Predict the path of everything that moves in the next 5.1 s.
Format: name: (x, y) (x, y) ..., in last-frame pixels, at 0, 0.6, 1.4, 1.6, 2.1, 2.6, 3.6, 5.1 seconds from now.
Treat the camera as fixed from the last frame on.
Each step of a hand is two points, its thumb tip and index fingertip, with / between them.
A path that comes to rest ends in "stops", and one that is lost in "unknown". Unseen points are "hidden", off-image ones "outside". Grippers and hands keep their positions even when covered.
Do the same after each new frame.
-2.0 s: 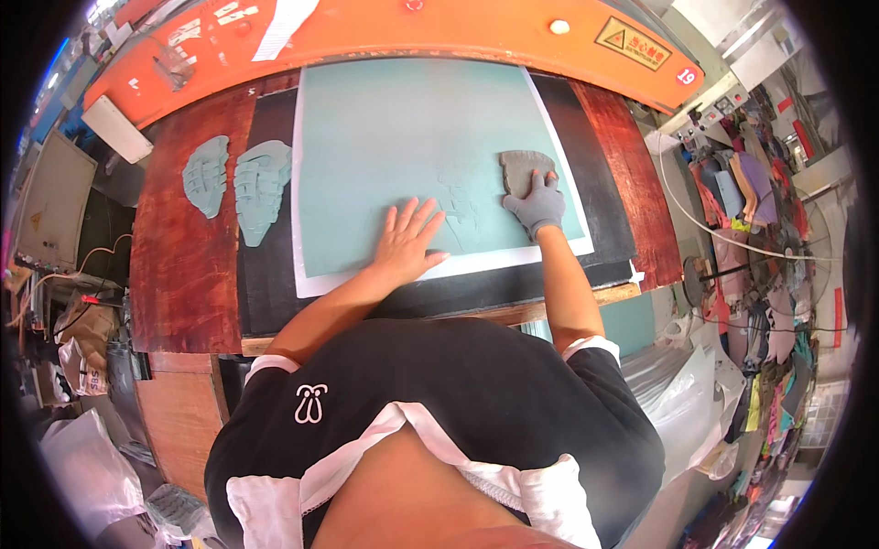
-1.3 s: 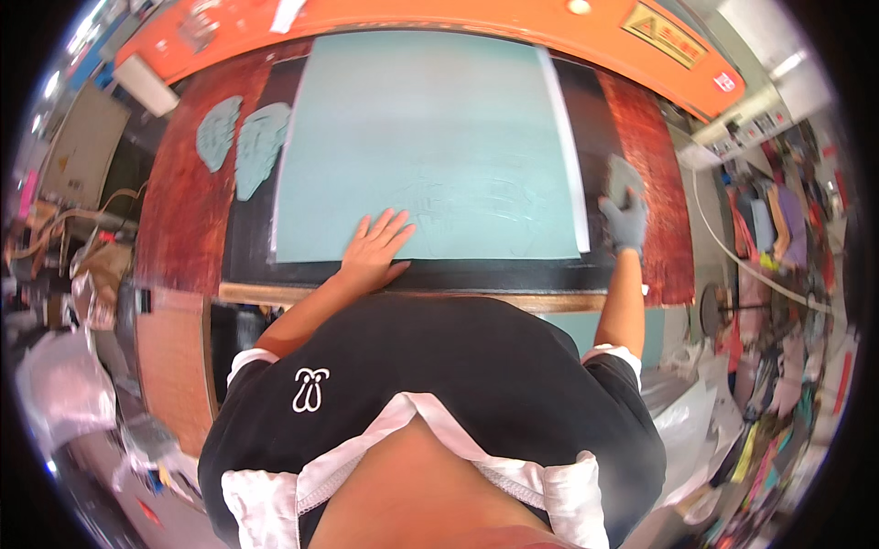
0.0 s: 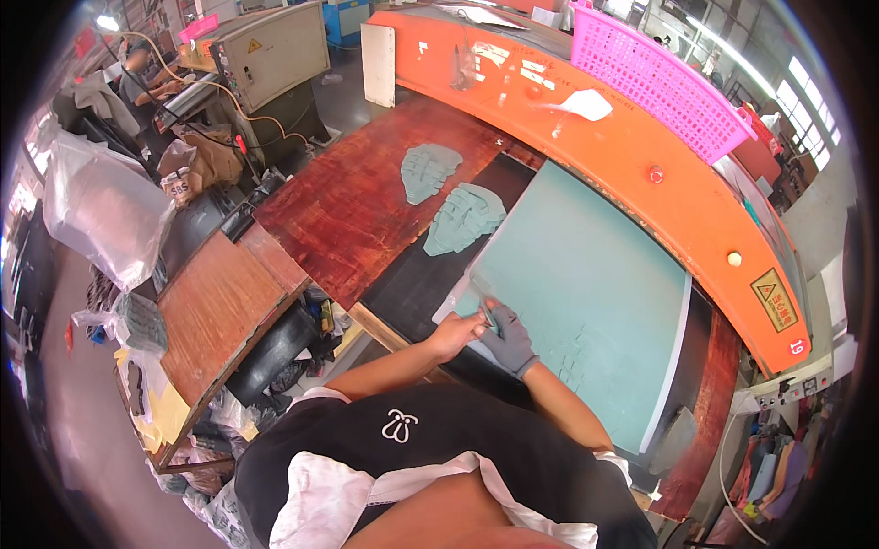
large teal sheet: (584, 295) (577, 298) (572, 306) (592, 296) (600, 296) (582, 309) stops
bunch of teal cut-out pieces: (483, 305) (531, 271) (569, 230) (539, 240) (549, 254) (582, 233) (559, 332) (676, 237)
left hand: (481, 314)/(491, 313) (461, 334)/(466, 330) (454, 329)/(454, 315) (478, 290)/(467, 252) (474, 280)/(468, 284) (467, 320)/(466, 299) (487, 308)/(489, 285) (498, 363)/(507, 368)
right hand: (477, 329)/(486, 304) (568, 255)/(554, 259) (596, 205)/(586, 211) (558, 229)/(548, 240) (584, 252)/(568, 255) (614, 214)/(604, 216) (550, 347)/(545, 339) (695, 233)/(687, 237)

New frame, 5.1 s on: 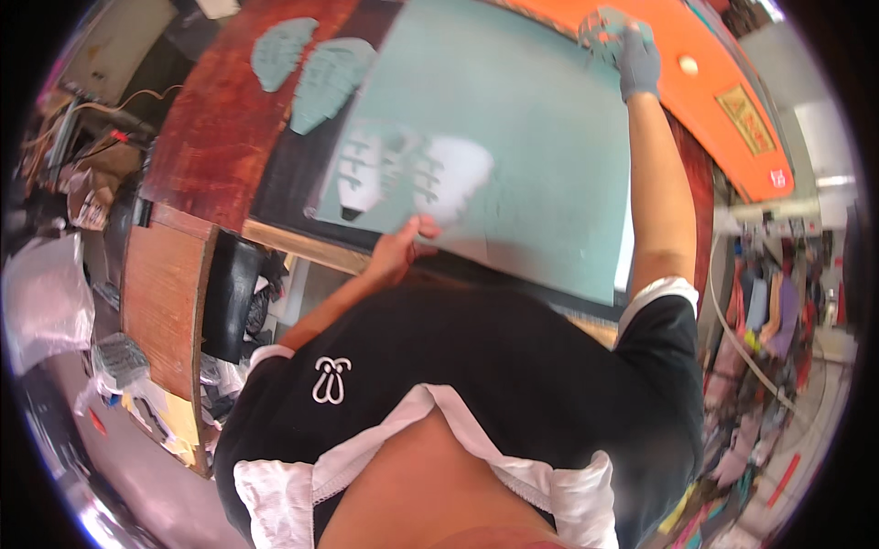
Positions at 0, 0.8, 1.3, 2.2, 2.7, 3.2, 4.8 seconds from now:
large teal sheet: (494, 137) (507, 141) (502, 143) (504, 131) (517, 153) (507, 151) (508, 151)
bunch of teal cut-out pieces: (604, 34) (492, 209) (486, 204) (607, 101) (581, 135) (510, 244) (508, 271)
left hand: (415, 221)/(430, 222) (480, 224)/(491, 222) (485, 221)/(503, 244) (464, 235)/(478, 245) (469, 177)/(469, 170) (487, 154)/(491, 138) (520, 219)/(537, 220)
right hand: (629, 29)/(619, 35) (500, 259)/(508, 219) (500, 243)/(503, 220) (644, 84)/(639, 86) (632, 140)/(617, 140) (528, 299)/(531, 288) (544, 155)/(552, 138)

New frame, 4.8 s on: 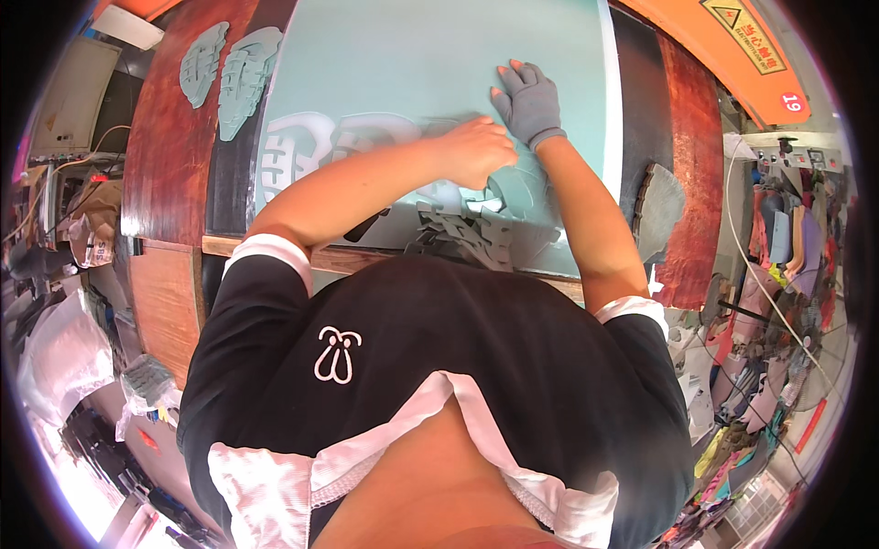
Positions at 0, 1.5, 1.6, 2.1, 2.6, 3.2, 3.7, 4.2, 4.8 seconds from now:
large teal sheet: (439, 103) (439, 103) (439, 103) (439, 103) (439, 103) (439, 103) (463, 116) (466, 93) (458, 100)
bunch of teal cut-out pieces: (467, 233) (481, 145) (479, 146) (460, 168) (471, 183) (634, 116) (536, 193) (550, 148) (554, 133)
left hand: (474, 172)/(494, 170) (483, 224)/(498, 198) (470, 209)/(486, 191) (453, 180)/(483, 166) (464, 191)/(484, 180) (473, 238)/(483, 251) (520, 225)/(531, 221) (523, 264)/(525, 256) (491, 243)/(494, 240)
right hand: (495, 92)/(503, 70) (515, 214)/(511, 190) (514, 218)/(512, 188) (513, 178)/(515, 168) (506, 186)/(499, 148) (612, 139)/(616, 120) (551, 214)/(547, 192) (574, 157)/(563, 146) (598, 112)/(580, 112)

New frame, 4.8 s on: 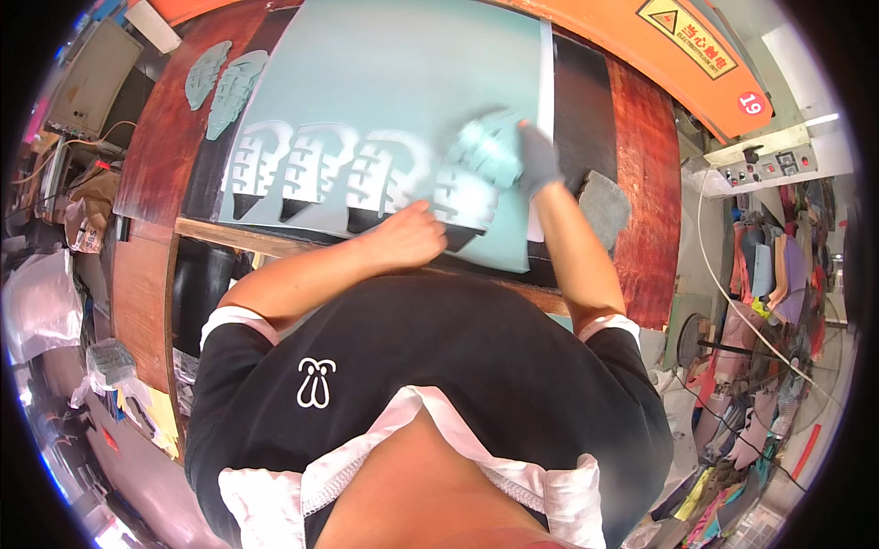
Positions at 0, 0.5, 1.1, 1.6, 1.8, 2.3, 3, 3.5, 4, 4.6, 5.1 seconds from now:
large teal sheet: (398, 117) (403, 102) (408, 110) (412, 114) (409, 115) (404, 94) (404, 94) (404, 94) (404, 94) (397, 121) (382, 143)
bunch of teal cut-out pieces: (490, 148) (545, 68) (560, 97) (467, 230) (475, 262) (515, 191) (288, 169) (190, 16) (205, 75) stops
left hand: (417, 244)/(420, 240) (413, 252)/(413, 252) (486, 164)/(492, 146) (462, 161)/(470, 150) (462, 155)/(468, 147) (502, 192)/(507, 155) (263, 185)/(264, 161) (206, 194)/(201, 189) (206, 201)/(201, 196) (240, 197)/(248, 191) (224, 212)/(228, 220)
right hand: (528, 123)/(514, 125) (586, 43)/(575, 47) (604, 96)/(586, 91) (490, 263)/(487, 247) (500, 270)/(489, 257) (549, 185)/(533, 183) (274, 164)/(283, 152) (182, 13)/(193, 7) (225, 103)/(217, 88) (528, 217)/(556, 223) (533, 263)/(541, 271)

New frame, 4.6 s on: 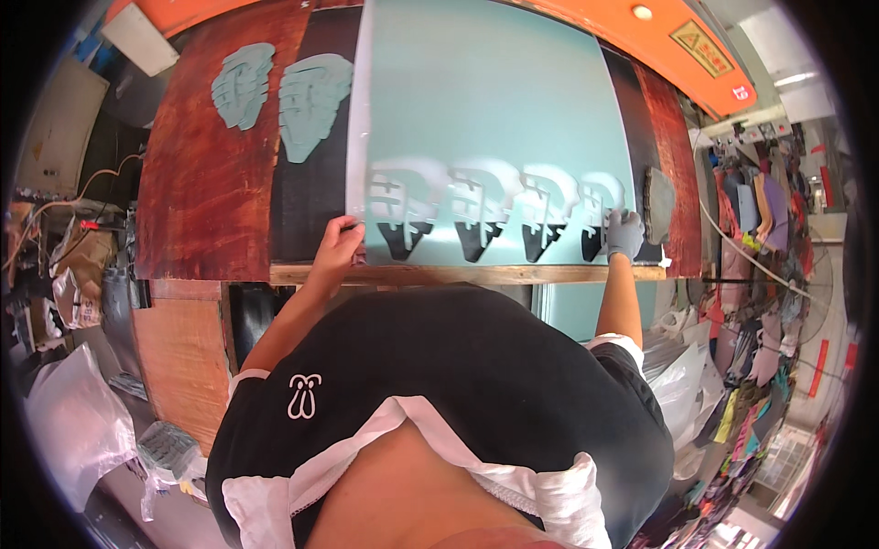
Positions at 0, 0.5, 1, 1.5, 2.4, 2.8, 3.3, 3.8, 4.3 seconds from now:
gray-brown cutting die: (659, 206) (659, 206) (659, 206) (651, 197) (411, 119) (413, 123) (410, 126) (408, 128) (395, 123)
large teal sheet: (488, 130) (485, 154) (494, 139) stops
left hand: (355, 227)/(354, 219) (340, 248)/(345, 256) (409, 197)/(398, 166) (417, 191)/(402, 165) (371, 217)/(374, 201) (361, 148)/(361, 129) (367, 83)/(373, 80) (363, 87)/(367, 80) (332, 268)/(331, 256)
right hand: (613, 210)/(629, 211) (618, 245)/(621, 250) (643, 217)/(659, 212) (640, 191)/(658, 179) (393, 122)/(425, 93) (436, 173)/(454, 134) (416, 191)/(431, 139) (415, 193)/(430, 141) (551, 258)/(567, 250)

